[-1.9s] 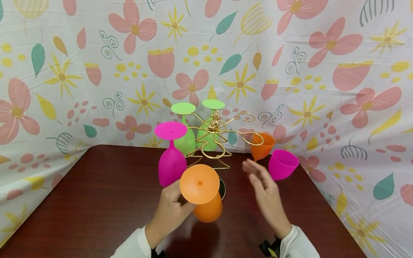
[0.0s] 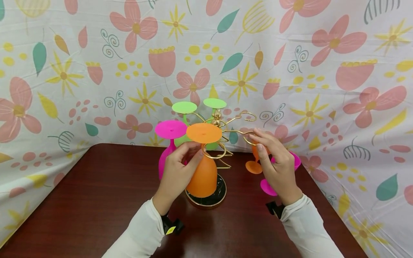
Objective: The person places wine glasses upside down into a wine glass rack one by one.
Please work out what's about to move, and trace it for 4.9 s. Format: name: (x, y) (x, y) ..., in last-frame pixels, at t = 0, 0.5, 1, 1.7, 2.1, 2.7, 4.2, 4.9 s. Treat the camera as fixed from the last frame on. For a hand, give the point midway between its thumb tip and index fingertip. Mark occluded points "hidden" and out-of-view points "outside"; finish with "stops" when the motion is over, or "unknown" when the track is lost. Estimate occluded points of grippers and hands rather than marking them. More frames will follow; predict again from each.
orange plastic wine glass: (203, 163) (209, 167) (211, 172) stops
left hand: (211, 149) (219, 156) (221, 163) (211, 161) (201, 160) (208, 135) (228, 116) (227, 116)
right hand: (260, 140) (260, 140) (261, 141) (261, 141) (260, 141) (261, 141) (261, 142) (265, 115)

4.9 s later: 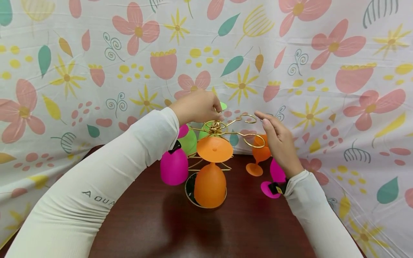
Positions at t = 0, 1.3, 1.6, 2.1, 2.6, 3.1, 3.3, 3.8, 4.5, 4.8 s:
orange plastic wine glass: (211, 175) (209, 174) (201, 171) (193, 168) (195, 167) (197, 167) (198, 167) (196, 165) (189, 163) (190, 160)
right hand: (265, 117) (250, 117) (251, 119) (253, 123) (257, 117) (253, 120) (253, 123) (255, 130) (261, 127) (258, 128)

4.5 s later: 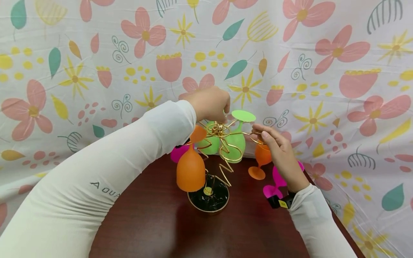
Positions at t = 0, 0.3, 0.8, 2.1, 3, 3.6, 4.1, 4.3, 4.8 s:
orange plastic wine glass: (192, 163) (193, 160) (194, 162) (190, 156) (183, 160) (181, 163) (181, 161) stops
left hand: (230, 120) (230, 119) (230, 121) (226, 125) (223, 127) (232, 123) stops
right hand: (264, 130) (261, 130) (258, 134) (257, 143) (257, 143) (260, 141) (258, 146) stops

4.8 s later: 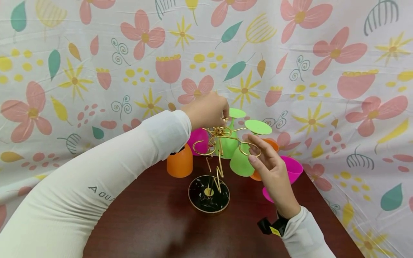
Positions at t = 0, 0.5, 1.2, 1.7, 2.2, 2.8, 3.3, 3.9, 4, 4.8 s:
orange plastic wine glass: (179, 158) (181, 156) (181, 144) stops
pink plastic wine glass: (288, 174) (288, 174) (288, 174) (288, 174) (288, 174) (288, 174) (288, 174) (288, 174) (288, 174) (276, 176)
left hand: (233, 123) (232, 121) (232, 120) (229, 123) (209, 142) (193, 152) (186, 166) (186, 174) (185, 176) (189, 181)
right hand: (256, 146) (254, 146) (252, 146) (256, 149) (259, 156) (261, 160) (278, 158) (286, 155) (285, 157) (283, 162)

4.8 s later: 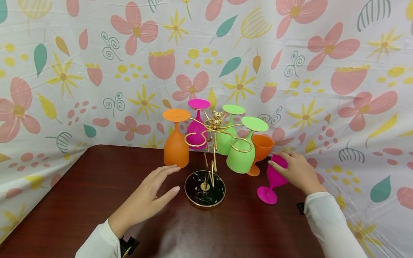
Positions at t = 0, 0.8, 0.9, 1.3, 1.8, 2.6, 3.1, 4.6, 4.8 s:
pink plastic wine glass: (276, 176) (249, 193) (245, 197) (232, 205) (221, 208) (213, 207) (204, 203) (168, 169) (170, 166)
left hand: (186, 179) (190, 184) (192, 184) (195, 183) (209, 198) (218, 202) (212, 197) (175, 154) (179, 149)
right hand: (278, 158) (269, 170) (265, 175) (251, 185) (235, 194) (223, 204) (223, 202) (245, 149) (245, 150)

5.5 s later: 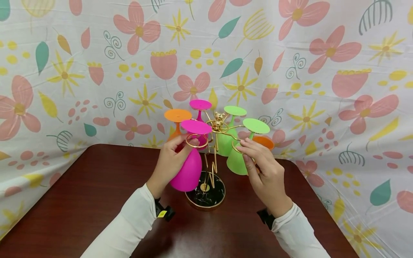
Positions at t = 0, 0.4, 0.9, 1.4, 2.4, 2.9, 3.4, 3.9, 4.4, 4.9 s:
left hand: (203, 139) (208, 143) (205, 149) (203, 152) (180, 156) (174, 160) (169, 163) (168, 164) (168, 166) (169, 168)
right hand: (246, 152) (247, 152) (248, 152) (248, 153) (248, 155) (260, 163) (277, 161) (271, 146) (264, 141) (259, 139)

